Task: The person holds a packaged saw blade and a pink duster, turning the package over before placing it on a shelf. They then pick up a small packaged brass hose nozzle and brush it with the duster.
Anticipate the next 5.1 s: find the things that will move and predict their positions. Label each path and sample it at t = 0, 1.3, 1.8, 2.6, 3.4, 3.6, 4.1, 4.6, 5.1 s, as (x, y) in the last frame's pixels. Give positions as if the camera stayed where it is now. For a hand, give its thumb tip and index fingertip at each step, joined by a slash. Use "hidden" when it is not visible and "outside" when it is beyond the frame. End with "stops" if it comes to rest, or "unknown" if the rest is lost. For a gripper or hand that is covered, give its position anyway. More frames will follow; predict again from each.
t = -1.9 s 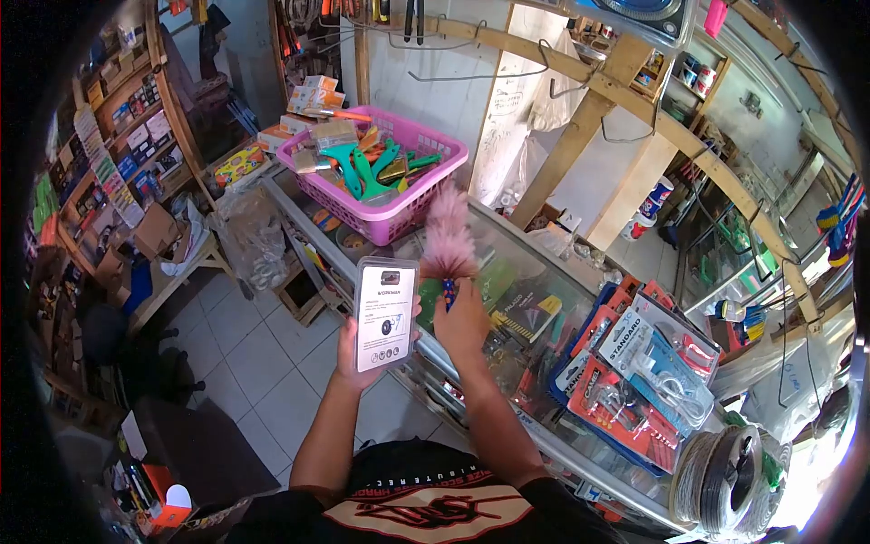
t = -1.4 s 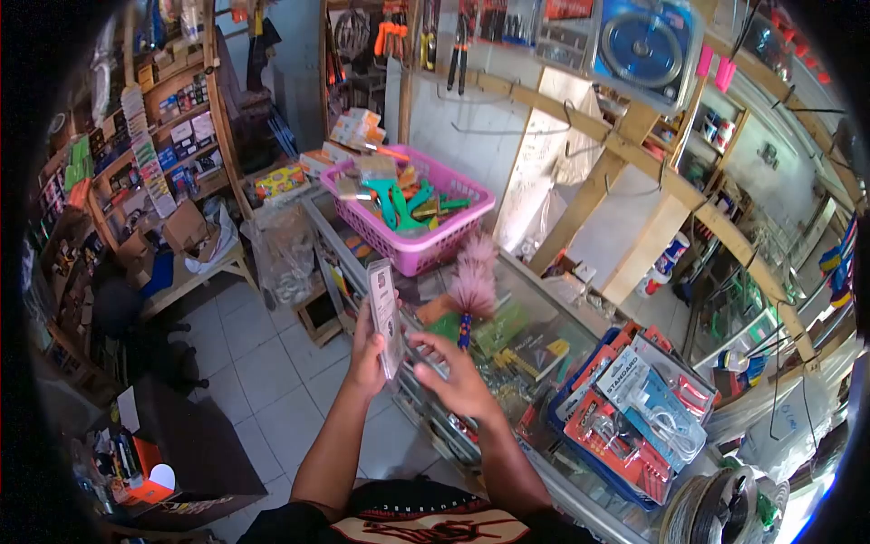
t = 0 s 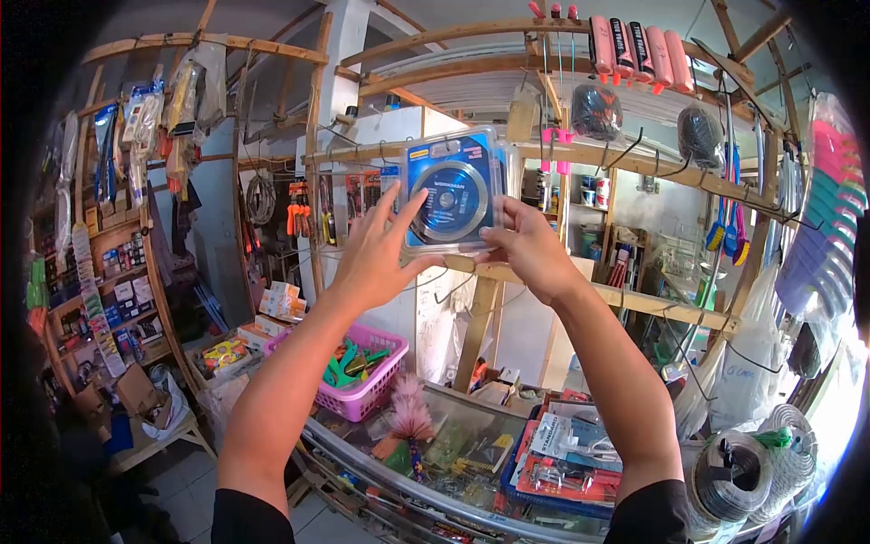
packaged circular saw blade: (450, 193) (469, 190) (472, 193) stops
packaged brass hose nozzle: hidden hidden hidden hidden hidden hidden (382, 367) (361, 349) (354, 376)
left hand: (434, 260)/(423, 191) (448, 242)/(440, 199) (451, 247)/(444, 201) (357, 350)/(364, 322) (337, 376)/(340, 367) (357, 373)/(360, 360) (376, 372)/(378, 368) (345, 343)/(350, 343) (338, 387)/(340, 371)
right hand: (484, 229)/(476, 208) (492, 217)/(494, 197) (496, 236)/(506, 182) (355, 352)/(349, 299) (356, 368)/(359, 362) (369, 360)/(371, 354) (381, 364)/(378, 363) (369, 357)/(378, 343) (366, 381)/(382, 359)

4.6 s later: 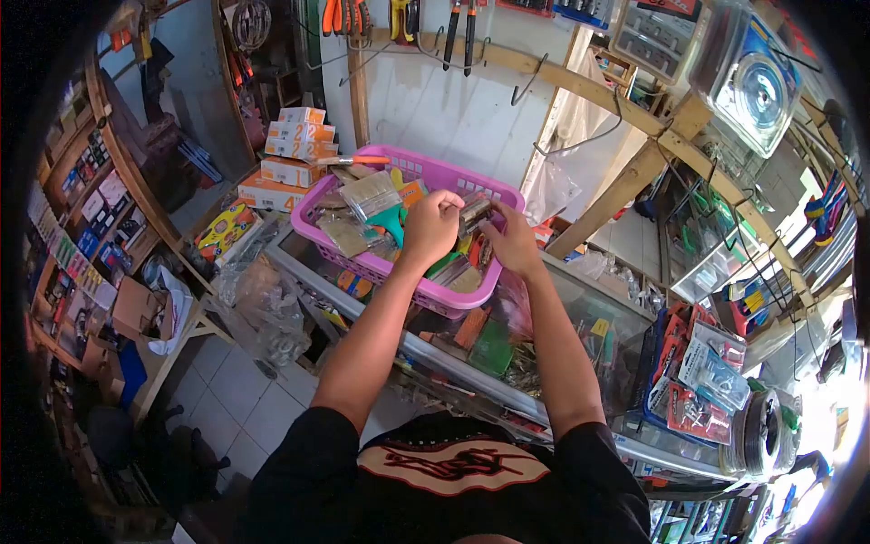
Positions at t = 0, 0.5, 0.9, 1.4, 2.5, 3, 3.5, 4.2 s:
pink feather duster: (515, 307) (515, 307) (515, 307) (515, 307) (478, 332) (501, 304) (496, 300) (491, 336)
packaged brass hose nozzle: (473, 214) (502, 284) (524, 339) (533, 355) (494, 297) (484, 319) (474, 338) (461, 362)
left hand: (452, 208)/(458, 206) (481, 309)/(474, 274) (530, 351)/(530, 337) (530, 356)/(535, 340) (474, 337)/(503, 316) (491, 340)/(517, 306) (497, 346)/(505, 334) (424, 358)/(450, 320)
right hand: (484, 225)/(492, 202) (522, 290)/(544, 251) (544, 343)/(560, 312) (549, 380)/(566, 353) (557, 398)/(550, 394) (553, 402)/(548, 395) (555, 401)/(545, 394) (562, 409)/(563, 422)

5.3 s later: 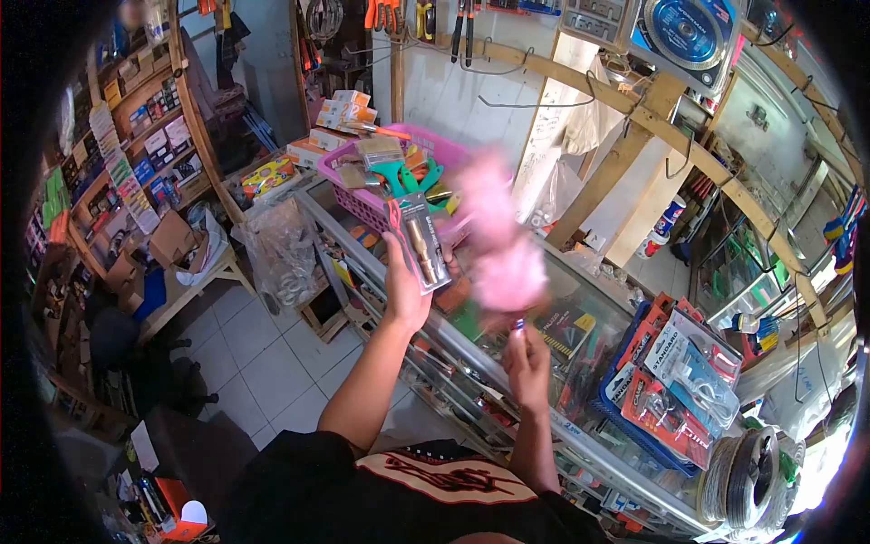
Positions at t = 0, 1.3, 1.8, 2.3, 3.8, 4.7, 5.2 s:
pink feather duster: (500, 242) (429, 285) (445, 274) (461, 263) (435, 274) (453, 280) (465, 273)
packaged brass hose nozzle: (420, 243) hidden hidden hidden hidden hidden (413, 272)
left hand: (381, 235)/(435, 230) (397, 245)/(429, 237) (396, 226)/(449, 218) (411, 239)/(459, 234) (461, 266)/(465, 258) (425, 253)/(437, 244) (417, 234)/(436, 226)
right hand: (509, 334)/(500, 336) (495, 360)/(486, 356) (500, 353)/(501, 343) (503, 346)/(496, 342) (489, 355)/(486, 363) (499, 357)/(500, 352) (510, 344)/(510, 346)

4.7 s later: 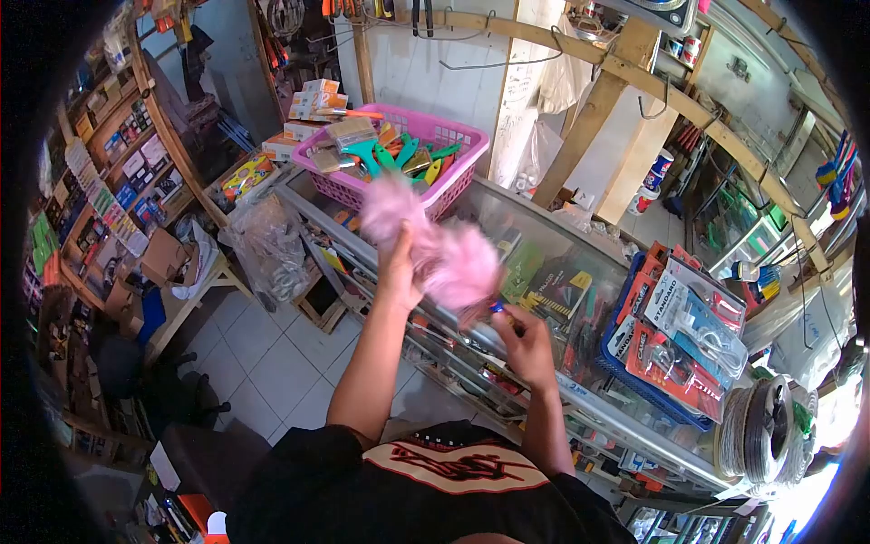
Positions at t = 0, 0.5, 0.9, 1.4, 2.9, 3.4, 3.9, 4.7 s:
pink feather duster: (438, 249) (449, 241) (499, 230) (486, 232) stops
packaged brass hose nozzle: hidden (395, 245) (433, 236) (457, 252) hidden hidden hidden outside
left hand: (404, 224)/(417, 214) (391, 205)/(411, 196) (399, 195)/(437, 192) (439, 210)/(459, 208) unknown
right hand: (492, 322)/(493, 316) (502, 306)/(503, 309) (514, 291)/(518, 300) (471, 267)/(492, 245) unknown

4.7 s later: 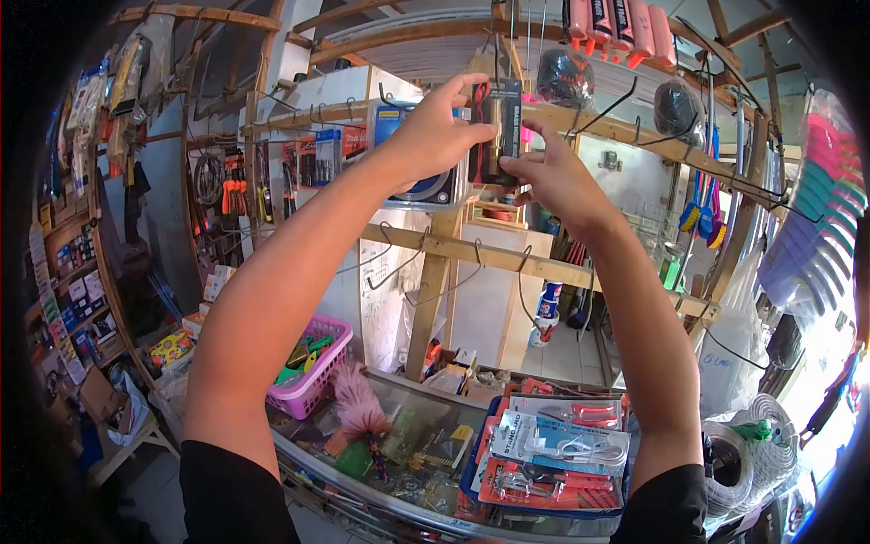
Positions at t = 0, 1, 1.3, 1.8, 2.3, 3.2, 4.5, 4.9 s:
pink feather duster: (359, 407) (359, 407) (359, 407) (359, 407) (359, 407) (359, 407) (377, 437) (352, 435)
packaged brass hose nozzle: (495, 132) (505, 155) (505, 155) (505, 155) hidden hidden hidden hidden
packaged brass hose nozzle: hidden hidden hidden hidden hidden (303, 359) (338, 426) (339, 392)
left hand: (495, 129)/(490, 85) (337, 309)/(349, 250) (289, 349)/(293, 338) (288, 376)/(290, 377) (285, 372)/(289, 371) (303, 374)/(298, 347) (331, 409)/(359, 412) (319, 402)/(346, 408)
right hand: (501, 162)/(518, 127) (367, 315)/(359, 253) (302, 372)/(302, 348) (308, 363)/(310, 354) (317, 362)/(323, 359) (315, 382)/(318, 376) (368, 499)/(377, 497) (356, 498)/(363, 496)

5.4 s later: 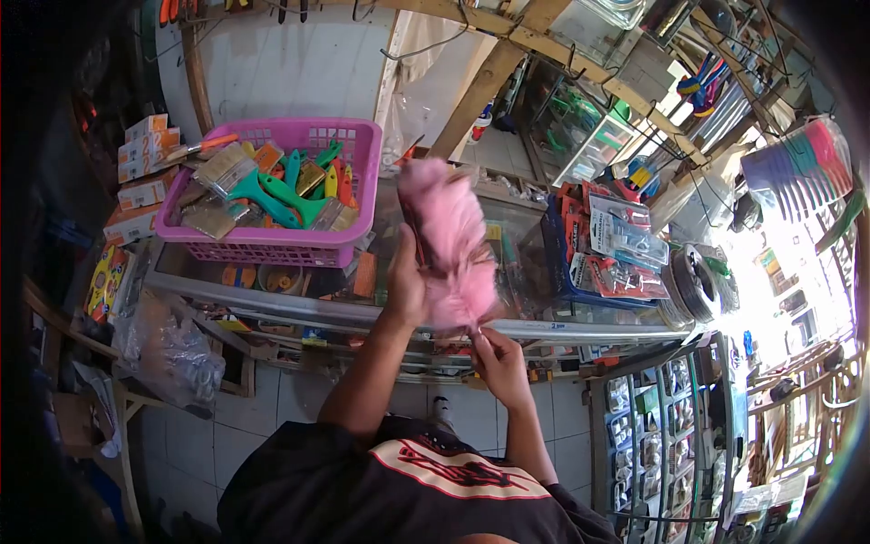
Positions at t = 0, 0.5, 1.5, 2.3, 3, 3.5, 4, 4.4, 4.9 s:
pink feather duster: (451, 245) (464, 246) (431, 255) (447, 244) (409, 282) (450, 264) (459, 193) (459, 214) (444, 206)
packaged brass hose nozzle: (419, 242) (423, 244) hidden (408, 258) (421, 232) (459, 221) (453, 232) (448, 241) (444, 257)
left hand: (409, 230)/(435, 219) (406, 237)/(446, 217) (400, 235)/(424, 226) (390, 243)/(423, 235) (402, 257)/(435, 247) (437, 243)/(471, 233) (453, 231)/(473, 227) (427, 202)/(449, 197) (424, 218)/(446, 205)
right hand: (477, 337)/(469, 344) (488, 340)/(483, 334) (471, 340)/(465, 340) (477, 336)/(470, 350) (477, 343)/(472, 336) (519, 325)/(512, 318) (514, 273)/(502, 271) (532, 270)/(521, 265) (520, 276)/(512, 268)

